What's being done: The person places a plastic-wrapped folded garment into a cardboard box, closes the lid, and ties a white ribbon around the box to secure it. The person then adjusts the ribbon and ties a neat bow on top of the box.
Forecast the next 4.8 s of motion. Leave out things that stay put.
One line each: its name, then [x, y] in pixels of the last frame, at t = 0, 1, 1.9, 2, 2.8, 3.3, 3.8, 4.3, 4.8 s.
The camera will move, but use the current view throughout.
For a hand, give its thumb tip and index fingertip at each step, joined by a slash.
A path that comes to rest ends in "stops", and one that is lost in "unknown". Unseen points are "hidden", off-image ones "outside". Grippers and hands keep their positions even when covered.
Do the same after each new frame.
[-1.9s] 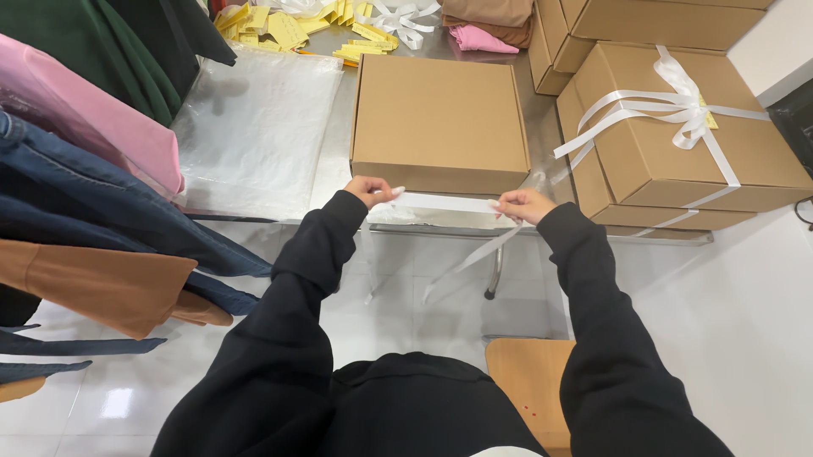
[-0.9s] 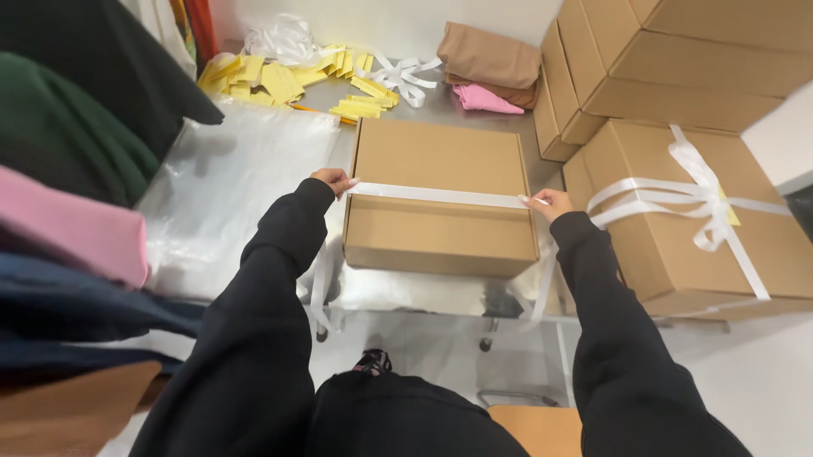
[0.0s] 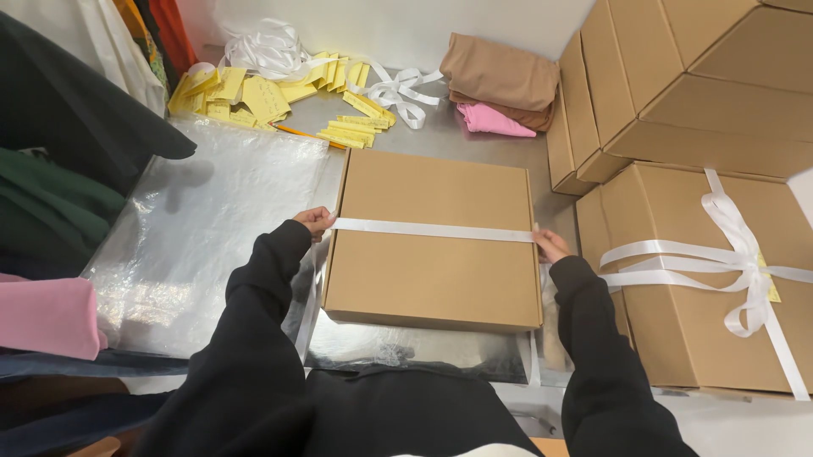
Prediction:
brown cardboard box: [433, 239] [439, 245] [445, 135] [442, 135] [432, 129] [431, 135] [435, 136] [433, 137] [426, 130]
white ribbon: [433, 230] [440, 236] [517, 230] [501, 219] [418, 193] [418, 199] [414, 195] [416, 201] [416, 191]
left hand: [338, 216]/[331, 223] [342, 231]/[337, 238] [337, 173]/[336, 170] [353, 174]/[350, 173] [418, 188]/[421, 187] [419, 192]/[422, 200] [421, 191]/[418, 196] [418, 191]/[411, 198] [414, 182]/[407, 190]
right hand: [528, 230]/[532, 233] [538, 258]/[536, 257] [528, 193]/[523, 195] [508, 190]/[505, 188] [411, 182]/[414, 180] [415, 188]/[412, 188] [421, 198]/[426, 194] [423, 210]/[427, 211] [487, 243]/[488, 228]

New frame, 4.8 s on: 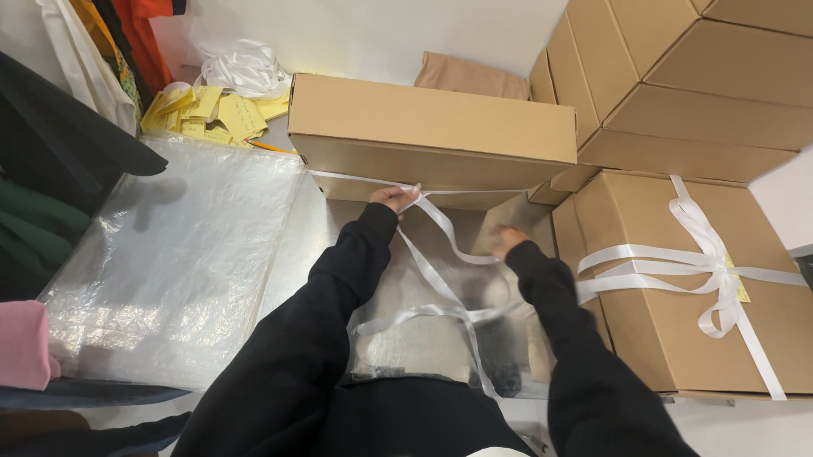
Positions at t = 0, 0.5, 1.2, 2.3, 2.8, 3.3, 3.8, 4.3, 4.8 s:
brown cardboard box: [429, 142] [432, 146] [431, 141] [436, 141] [445, 155] [444, 139] stops
white ribbon: [419, 201] [420, 203] [416, 196] [435, 200] [442, 199] [431, 189] [441, 188] [440, 185] [444, 182]
left hand: [419, 190]/[412, 199] [419, 201]/[411, 205] [401, 198]/[407, 200] [429, 188]/[434, 187] [463, 144]/[467, 147] [457, 133]/[472, 128] [463, 141]/[474, 130] [468, 129]/[471, 123] [445, 106]/[445, 96]
right hand: [488, 248]/[488, 234] [421, 204]/[426, 201] [423, 192]/[425, 192] [427, 204]/[426, 204] [412, 207]/[419, 204] [419, 213]/[426, 209] [428, 217]/[427, 211] [434, 209]/[428, 202] [434, 204]/[433, 197]

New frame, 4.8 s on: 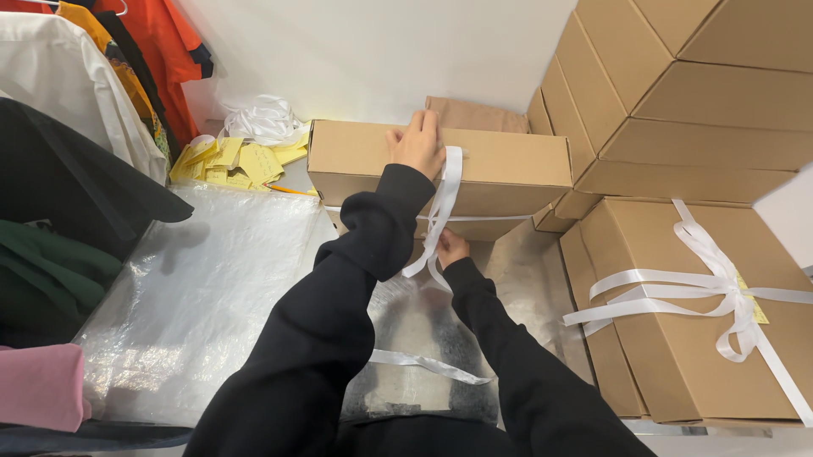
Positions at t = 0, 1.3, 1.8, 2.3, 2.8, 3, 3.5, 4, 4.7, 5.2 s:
brown cardboard box: [438, 178] [431, 179] [432, 180] [377, 161] [363, 236] [358, 242] [392, 251] [413, 245] [425, 247] [425, 247]
white ribbon: [440, 216] [440, 211] [450, 220] [359, 209] [299, 198] [302, 228] [380, 221] [392, 241] [434, 253] [432, 227]
left hand: [435, 146]/[434, 138] [445, 147]/[452, 133] [444, 204]/[445, 140] [330, 190]/[327, 106] [277, 268]/[303, 177] [280, 289]/[306, 207] [364, 309]/[383, 273] [409, 331]/[412, 303] [430, 268]/[426, 248] [433, 233]/[431, 228]
right hand: [433, 237]/[432, 231] [441, 242]/[438, 234] [446, 253]/[440, 248] [455, 239]/[439, 241] [469, 173]/[451, 189] [443, 149]/[429, 157] [397, 171]/[396, 157] [410, 215]/[407, 208] [433, 237]/[431, 235] [434, 207]/[436, 207]

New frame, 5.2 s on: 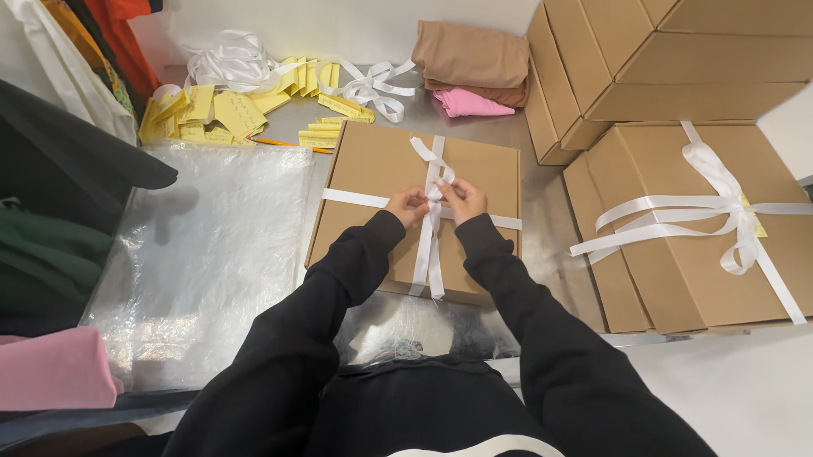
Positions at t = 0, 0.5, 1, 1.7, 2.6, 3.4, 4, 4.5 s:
left hand: [434, 204]/[431, 198] [432, 196]/[431, 195] [437, 188]/[432, 190] [441, 193]/[421, 184] [428, 192]/[420, 193] [415, 188]/[410, 193] stops
right hand: [436, 179]/[438, 178] [437, 161]/[436, 160] [445, 201]/[433, 169] [460, 141]/[449, 146] [436, 176]/[434, 181] [436, 194]/[435, 180] [483, 200]/[486, 203] [438, 191]/[441, 193]

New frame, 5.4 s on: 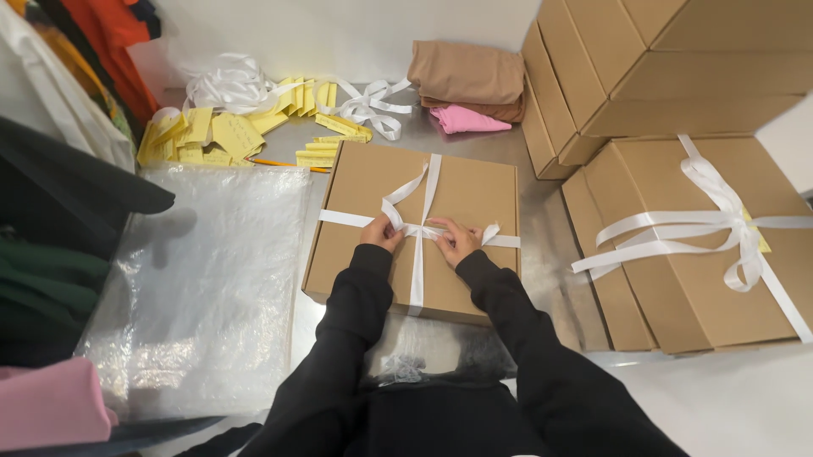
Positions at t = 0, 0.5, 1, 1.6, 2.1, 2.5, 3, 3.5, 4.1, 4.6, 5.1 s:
left hand: [402, 232]/[395, 231] [389, 222]/[383, 222] [344, 195]/[328, 193] [285, 223]/[272, 216] [393, 233]/[389, 228] [392, 228]/[388, 226] [384, 256]/[372, 245] [388, 257]/[383, 273] [385, 224]/[385, 236] [371, 218]/[382, 224] [383, 240]/[382, 242]
right hand: [433, 237]/[428, 220] [434, 239]/[417, 225] [436, 240]/[416, 230] [430, 244]/[410, 233] [429, 249]/[408, 236] [432, 245]/[410, 233] [433, 250]/[411, 246] [439, 245]/[417, 240] [431, 248]/[409, 238] stops

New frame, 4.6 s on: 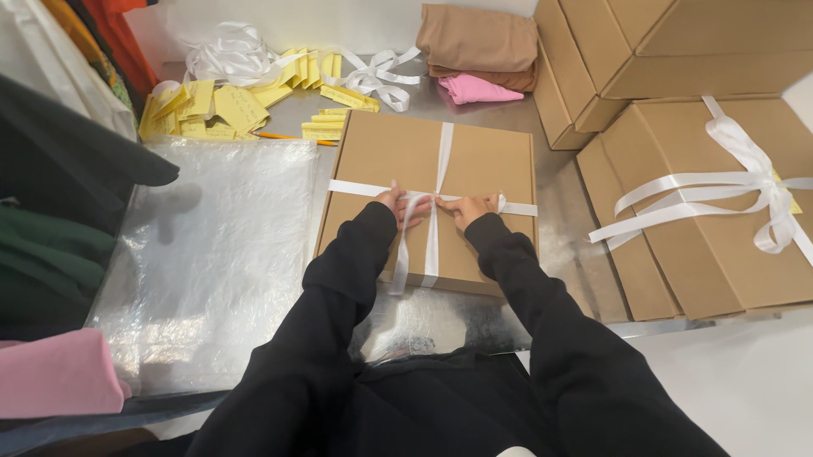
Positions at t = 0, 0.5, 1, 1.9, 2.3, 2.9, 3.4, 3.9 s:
left hand: [398, 184]/[408, 191] [413, 202]/[411, 205] [431, 237]/[426, 240] [417, 167]/[414, 169] [412, 159]/[414, 158] [419, 149]/[425, 146] [435, 161]/[434, 151] [445, 172]/[439, 155]

